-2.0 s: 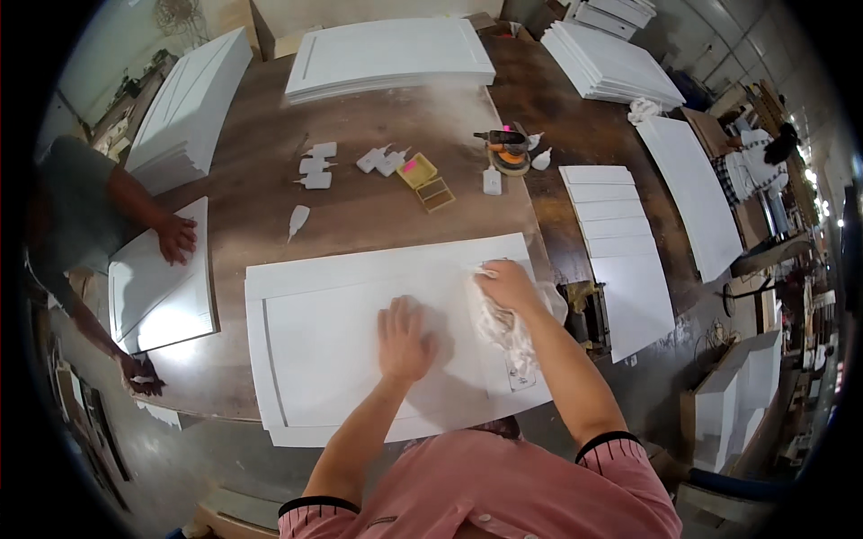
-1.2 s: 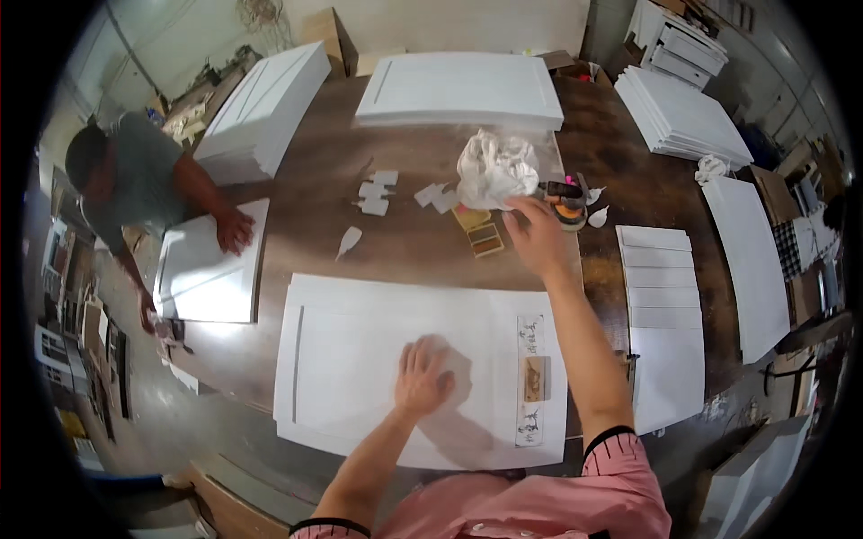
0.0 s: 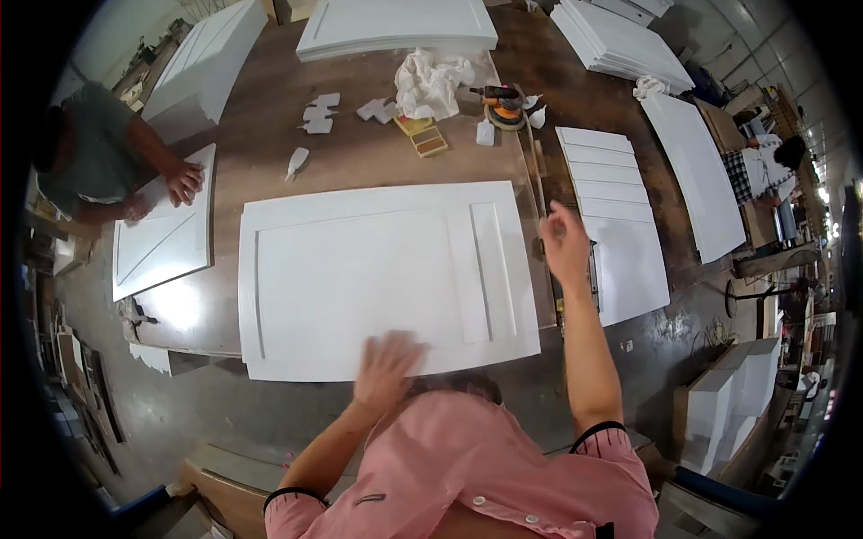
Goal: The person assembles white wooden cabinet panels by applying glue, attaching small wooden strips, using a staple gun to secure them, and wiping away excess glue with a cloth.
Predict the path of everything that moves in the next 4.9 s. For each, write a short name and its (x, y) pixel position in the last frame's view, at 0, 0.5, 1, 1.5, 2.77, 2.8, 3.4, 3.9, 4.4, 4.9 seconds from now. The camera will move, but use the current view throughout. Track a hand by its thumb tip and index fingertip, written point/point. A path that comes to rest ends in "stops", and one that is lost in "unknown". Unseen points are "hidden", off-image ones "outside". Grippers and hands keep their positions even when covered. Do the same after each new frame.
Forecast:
spacer template with wooden handle: (538, 182) (535, 163) stops
white cabinet door panel: (384, 280) (378, 284) (339, 211) (395, 306) outside outside outside outside hidden hidden
left hand: (415, 378)/(416, 345) (373, 382)/(386, 352) (360, 294)/(314, 273) (355, 388)/(370, 387) (621, 535)/(622, 527) (626, 533)/(627, 525) (629, 534)/(641, 526) outside (493, 506)/(486, 506) (395, 396)/(377, 372)
right hand: (544, 223)/(554, 207) (548, 303)/(547, 284) (576, 251)/(583, 222) (553, 320)/(539, 285) outside outside outside (489, 494)/(478, 487) (493, 460)/(481, 452) (517, 341)/(522, 322)

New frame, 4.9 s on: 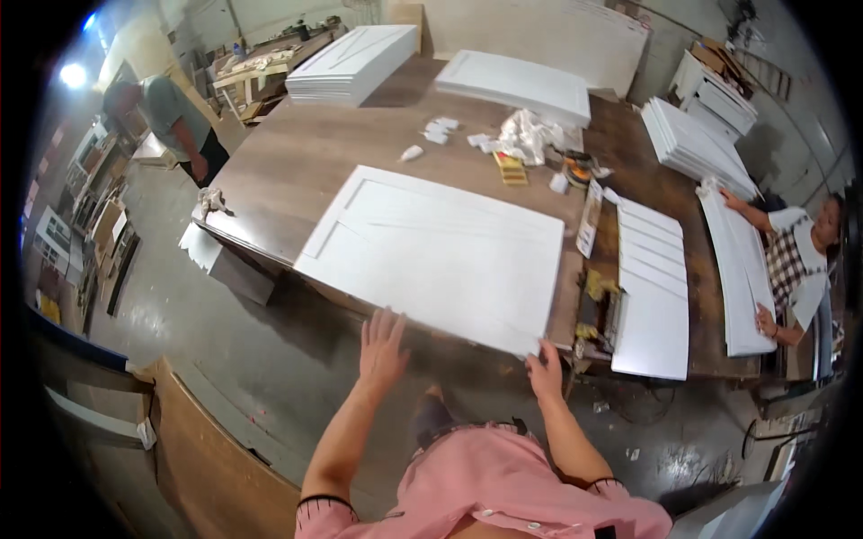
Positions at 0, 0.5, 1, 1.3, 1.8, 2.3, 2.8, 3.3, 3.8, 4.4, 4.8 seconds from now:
spacer template with wooden handle: (591, 217) (591, 217) (591, 217) (591, 217) (591, 217) (591, 217) (591, 217) (591, 217) (597, 220) (526, 309) (539, 295)
white cabinet door panel: (434, 256) (409, 248) (454, 204) (437, 278) (457, 277) (450, 277) stops
thin white wooden strip: hidden hidden hidden hidden hidden (662, 315) (656, 335) (538, 307) (482, 331) (490, 298) (504, 305)
left hand: (408, 350)/(406, 315) (379, 295)/(389, 269) (331, 180)/(320, 184) (316, 235)/(315, 246) (402, 274)/(398, 254) (501, 342)/(498, 308) (501, 338)/(499, 307) (534, 320)/(534, 306) (484, 345)/(480, 329) (488, 313)/(488, 297) (506, 320)/(499, 299)
right hand: (534, 355)/(544, 340) (609, 342)/(602, 336) (590, 289)/(592, 289) (552, 323)/(564, 314) (602, 305)/(612, 296) (651, 300)/(660, 287) (655, 335)/(663, 331) (534, 314)/(536, 302) (589, 220)/(601, 216) (520, 315)/(533, 291) (535, 298)/(552, 281)

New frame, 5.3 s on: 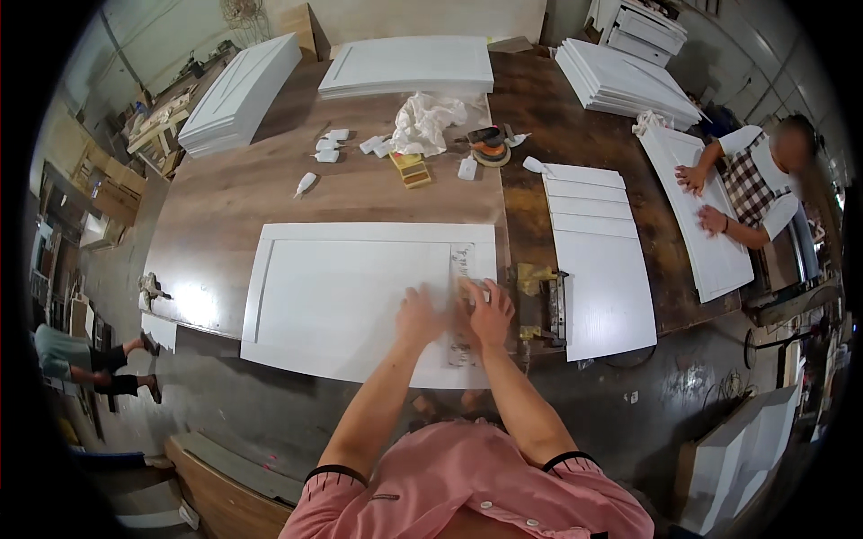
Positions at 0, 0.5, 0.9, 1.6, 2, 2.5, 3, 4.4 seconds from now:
yellow pneumatic staple gun: (542, 299) (542, 299) (542, 299) (542, 299) (542, 299) (542, 299) (544, 295) (488, 274)
left hand: (448, 314)/(426, 290) (443, 314)/(425, 288) (450, 325)/(439, 297) (442, 352)/(443, 308) (436, 319)/(441, 262) (437, 314)/(441, 259) (442, 317)/(445, 268) (438, 316)/(423, 272)
right hand: (463, 301)/(471, 285) (463, 303)/(469, 284) (460, 307)/(468, 287) (459, 306)/(467, 286) (461, 306)/(465, 286) (507, 296)/(523, 277) (538, 292)/(567, 260) (474, 278)/(472, 250)

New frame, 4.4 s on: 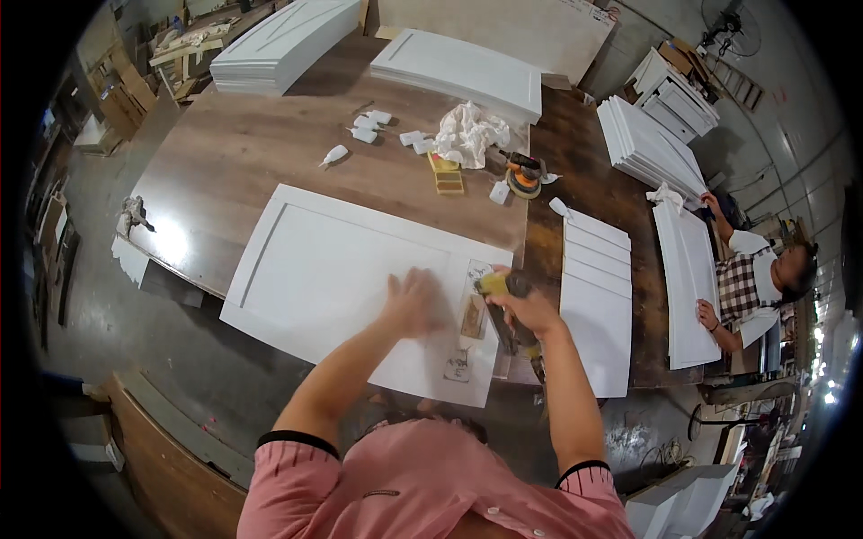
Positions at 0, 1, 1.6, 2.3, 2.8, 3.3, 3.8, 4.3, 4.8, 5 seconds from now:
spacer template with wooden handle: (471, 319) (471, 319) (471, 319) (471, 319) (471, 319) (467, 319) (546, 336) (546, 346) (546, 358) (546, 363)
white cabinet door panel: (367, 290) (367, 290) (367, 290) (367, 290) (367, 290) (367, 290) (367, 290) (397, 226) (394, 272) (367, 296)
yellow pneumatic staple gun: (510, 303) (465, 374) (564, 363) (582, 351) (551, 341) (544, 339) (544, 339) hidden hidden hidden
left hand: (440, 329)/(436, 282) (427, 386)/(430, 338) (511, 393)/(519, 341) (541, 345)/(556, 298) (406, 398)/(409, 356) (400, 385)/(411, 355) (392, 387)/(411, 360) (393, 253)/(354, 204) (303, 363)/(320, 365) (304, 425)/(311, 424)
right hand: (495, 304)/(495, 275) (450, 386)/(451, 357) (620, 376)/(599, 332) (618, 355)/(601, 332) (509, 333)/(542, 312) (457, 330)/(474, 300) (547, 340)/(559, 322) (519, 336)/(529, 316) (486, 351)/(479, 333) (463, 368)/(459, 353)

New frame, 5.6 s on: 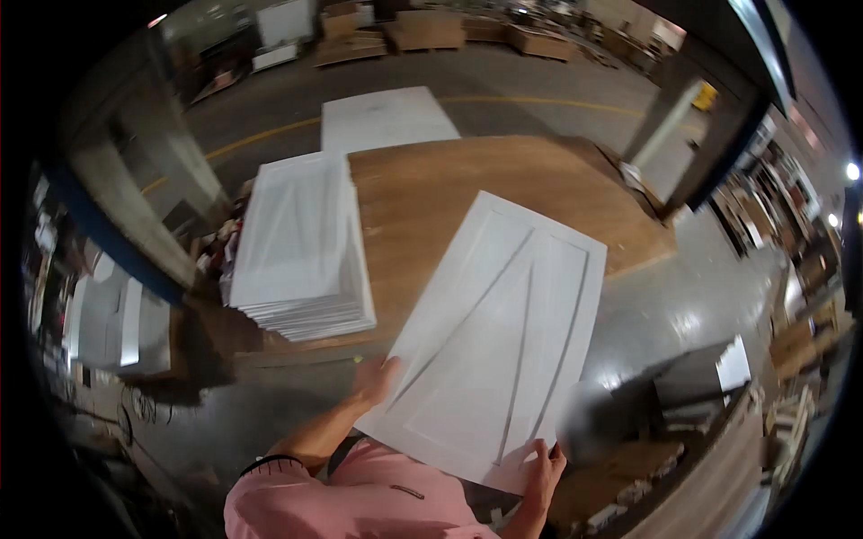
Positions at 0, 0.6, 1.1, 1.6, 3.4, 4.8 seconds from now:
white cabinet door panel: (492, 340) (303, 231) (310, 211) (315, 215) (324, 198) (366, 210)
left hand: (399, 363)/(391, 372) (237, 254)/(239, 268) (258, 269)/(249, 262) (259, 293)/(248, 293) (379, 244)/(357, 234) (382, 354)/(370, 325)
right hand: (541, 441)/(542, 434) (355, 261)/(354, 259) (358, 268)/(373, 255) (349, 297)/(358, 283) (594, 304)/(592, 310) (435, 212)/(435, 223)

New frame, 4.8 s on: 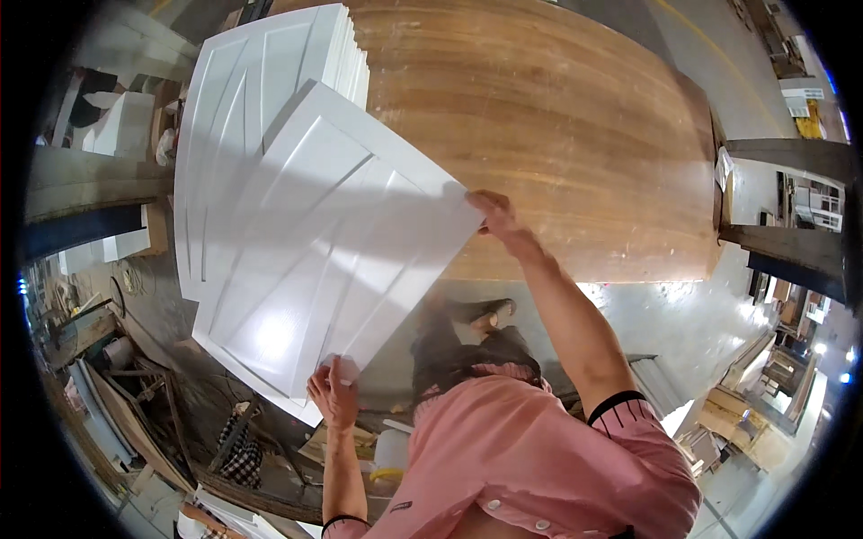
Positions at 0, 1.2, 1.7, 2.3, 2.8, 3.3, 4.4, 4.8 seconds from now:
white cabinet door panel: (324, 249) (219, 192) (247, 159) (307, 190) hidden hidden hidden hidden
left hand: (348, 382)/(335, 357) (214, 320)/(224, 298) (215, 296)/(229, 282) (472, 288)/(470, 272) (582, 276)/(574, 263) (699, 312)/(695, 307) (738, 345)/(737, 342) (711, 413)/(708, 412)
right hand: (469, 195)/(463, 206) (300, 225)/(300, 211) (467, 255)/(459, 243) (562, 340)/(557, 333) (647, 374)/(642, 368) (635, 390)/(633, 387) (684, 395)/(681, 389) (678, 395)/(676, 384)

